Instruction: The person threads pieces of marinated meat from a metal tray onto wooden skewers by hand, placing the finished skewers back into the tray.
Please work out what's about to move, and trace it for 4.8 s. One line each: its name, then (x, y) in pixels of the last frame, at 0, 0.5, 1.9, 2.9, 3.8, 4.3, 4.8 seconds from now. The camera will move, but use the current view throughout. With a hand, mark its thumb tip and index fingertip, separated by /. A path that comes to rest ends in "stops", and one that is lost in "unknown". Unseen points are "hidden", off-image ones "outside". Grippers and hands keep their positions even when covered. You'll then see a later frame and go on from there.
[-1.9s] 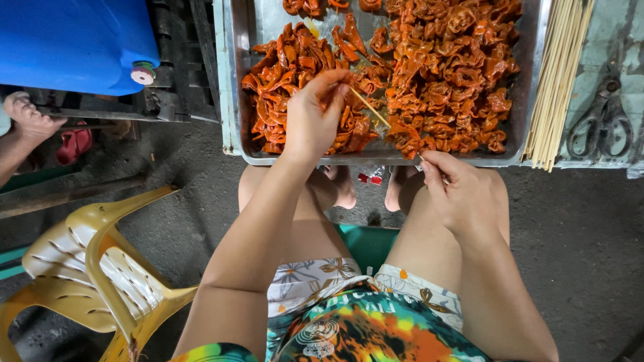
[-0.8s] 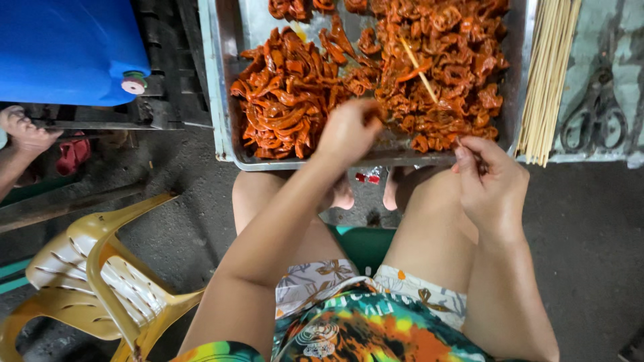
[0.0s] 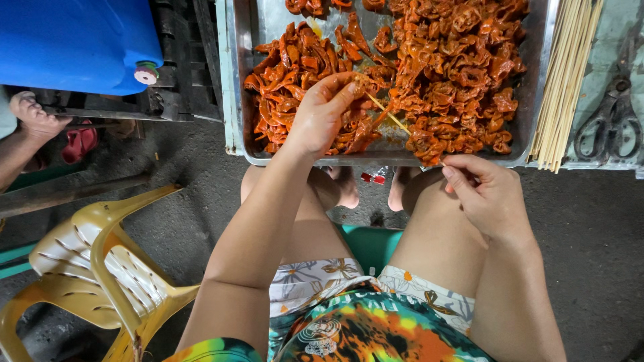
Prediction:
wooden skewer: (406, 129) (408, 129) (409, 122) (403, 118) (422, 92) stops
curly piece of marinated meat: (364, 84) (373, 86) (377, 88) (405, 111) (420, 92) (420, 101) (424, 100)
left hand: (353, 84)/(362, 77) (363, 89)/(367, 71) (357, 80)/(356, 66) (394, 112)/(401, 105) (365, 124)/(363, 116) (354, 115)/(357, 100) (355, 136)/(350, 130)
right hand: (448, 172)/(446, 164) (446, 170)/(446, 161) (444, 167)/(443, 159) (437, 165)/(434, 158) (446, 146)/(447, 138) (449, 156)/(448, 147) (450, 153)/(452, 145)

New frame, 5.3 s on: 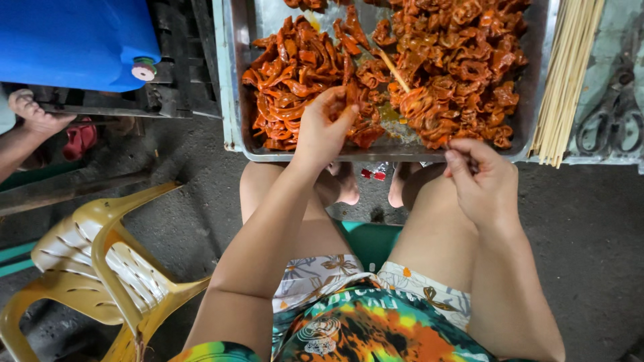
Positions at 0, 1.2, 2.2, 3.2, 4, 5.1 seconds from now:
wooden skewer: (416, 101) (476, 85) (470, 91) (475, 94) (480, 95) (424, 128)
strip of marinated meat: (350, 88) (461, 49) (450, 59) (459, 63) (465, 64) hidden
curly piece of marinated meat: hidden hidden hidden (403, 86) (412, 85) (393, 93)
left hand: (356, 106)/(354, 93) (399, 104)/(411, 87) (406, 98)/(402, 74) (396, 89)/(405, 71) (409, 101)/(404, 85) (387, 87)/(392, 77)
right hand: (449, 154)/(449, 146) (501, 146)/(503, 139) (494, 150)/(496, 142) (498, 155)/(501, 148) (500, 157)/(503, 149) (466, 175)/(463, 168)

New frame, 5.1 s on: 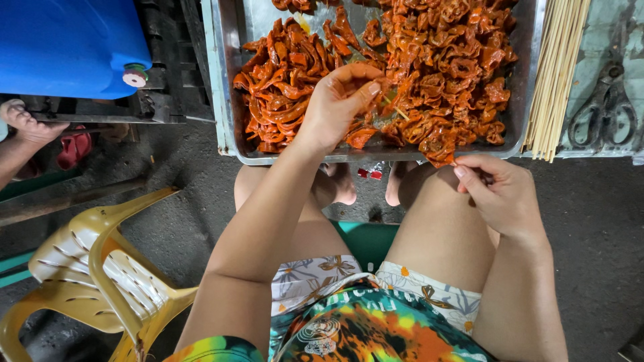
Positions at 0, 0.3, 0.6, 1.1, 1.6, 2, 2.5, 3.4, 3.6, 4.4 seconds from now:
wooden skewer: (416, 125) (413, 123) (414, 121) (416, 116) (417, 115) (414, 115) (412, 119) (408, 118) (407, 115) (402, 109)
curly piece of marinated meat: (382, 90) (382, 86) (387, 81) (388, 82) (391, 80) (389, 82) (398, 90) (385, 87) (388, 84) (386, 81)
left hand: (376, 84)/(381, 75) (374, 87)/(382, 72) (373, 89)/(376, 65) (369, 79)/(370, 67) (363, 73)/(365, 66) (370, 76)/(379, 63) (376, 105)/(404, 72) (388, 86)/(395, 71) (401, 107)/(393, 78) (422, 138)/(403, 95)
right hand: (459, 170)/(455, 163) (455, 167)/(452, 158) (451, 167)/(449, 157) (458, 166)/(457, 156) (456, 166)/(456, 156) (452, 167)/(450, 158) (448, 169)/(446, 161) (443, 169)/(441, 162) (440, 168)/(437, 163) (436, 165)/(433, 163)

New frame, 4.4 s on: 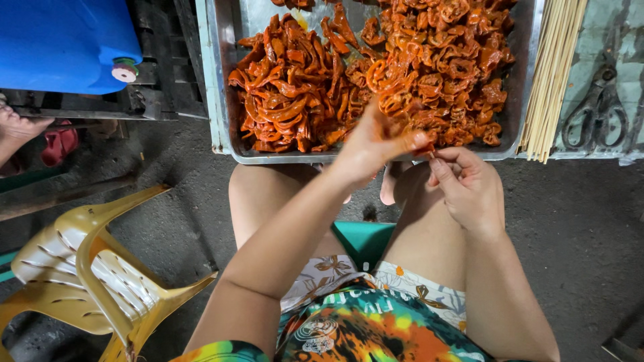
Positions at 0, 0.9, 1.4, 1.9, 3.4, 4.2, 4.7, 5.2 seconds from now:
wooden skewer: (402, 106) (397, 104) (411, 66) outside outside stops
wooden skewer: hidden hidden hidden hidden hidden (396, 92) (396, 99) (461, 82)
curly piece of marinated meat: (385, 77) (383, 77) (392, 33) hidden hidden hidden hidden hidden
strip of marinated meat: hidden hidden hidden hidden (334, 88) (346, 44) (360, 54) (438, 69)
left hand: (422, 135)/(402, 92) (408, 113)/(398, 85) (389, 129)/(374, 86) (391, 142)/(391, 112) (338, 94)/(342, 77) (353, 58)/(349, 49) (364, 68)/(366, 46) (394, 127)/(389, 104)
right hand: (434, 163)/(431, 160) (431, 161)/(428, 157) (459, 118)/(454, 111) outside (561, 85)/(553, 76) (422, 135)/(414, 109) (420, 137)/(412, 111) (476, 129)/(475, 102)

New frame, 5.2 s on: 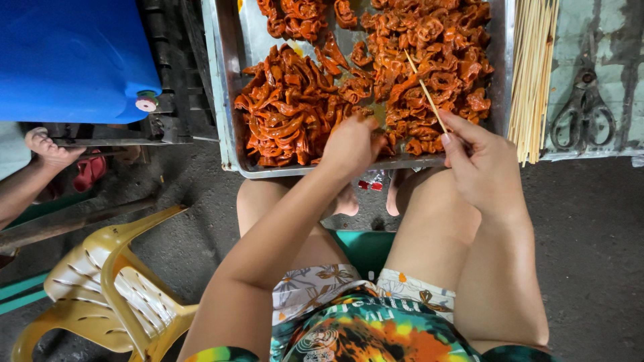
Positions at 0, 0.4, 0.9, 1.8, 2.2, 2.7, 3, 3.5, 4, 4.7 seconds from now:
wooden skewer: (428, 97) (429, 94) (432, 92) (412, 103) (434, 90) (398, 115) (390, 120) (393, 121) (390, 120) (387, 122)
strip of marinated meat: (406, 86) (406, 83) (410, 77) (395, 87) (411, 77) (373, 106) (367, 113) (367, 111) (367, 109) (363, 113)
curly piece of marinated meat: hidden hidden hidden (358, 88) (378, 94) (350, 82) (350, 79) (361, 89) stops
left hand: (378, 140)/(373, 119) (373, 135)/(368, 122) (385, 123)/(390, 113) (356, 95)/(358, 91) (381, 113)/(379, 102) (343, 89)/(336, 74) (340, 75)/(341, 68) (366, 89)/(368, 83) (340, 85)/(338, 77) (346, 77)/(346, 67)
right hand: (444, 138)/(442, 113) (446, 136)/(443, 112) (448, 135)/(447, 110) (435, 146)/(430, 122) (450, 137)/(449, 111) (427, 154)/(418, 131) (421, 159)/(412, 136) (420, 157)/(412, 134) (419, 158)/(412, 135) (416, 159)/(408, 139)

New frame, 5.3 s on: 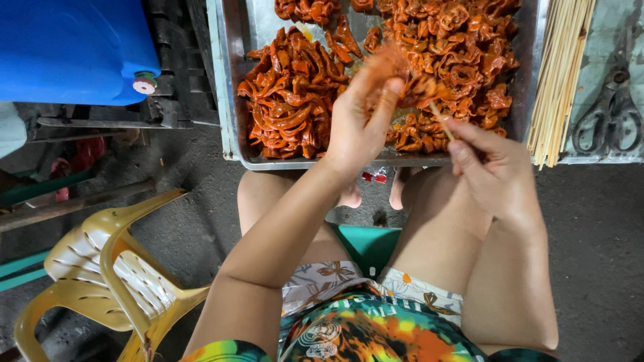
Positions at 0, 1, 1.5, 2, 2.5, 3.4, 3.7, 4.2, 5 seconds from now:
wooden skewer: (433, 107) (409, 116) (410, 117) (419, 103) (412, 111) (404, 118) (404, 118) (403, 112) (409, 77)
curly piece of marinated meat: (411, 85) (391, 95) (401, 100) (404, 90) (396, 93) (391, 98) (390, 98) (390, 94) (418, 97)
left hand: (393, 92)/(393, 64) (354, 79)/(359, 68) (379, 101)/(388, 82) (386, 97)/(380, 75) (372, 79)/(372, 68) (361, 79)/(364, 68) (370, 86)/(374, 71) (363, 77)/(384, 63) (351, 80)/(351, 76)
right hand: (453, 145)/(451, 122) (442, 159)/(434, 134) (439, 156)/(431, 134) (446, 152)/(442, 128) (440, 155)/(438, 130) (435, 160)/(427, 138) (434, 158)/(427, 135) (429, 153)/(425, 127) (430, 131)/(427, 131)

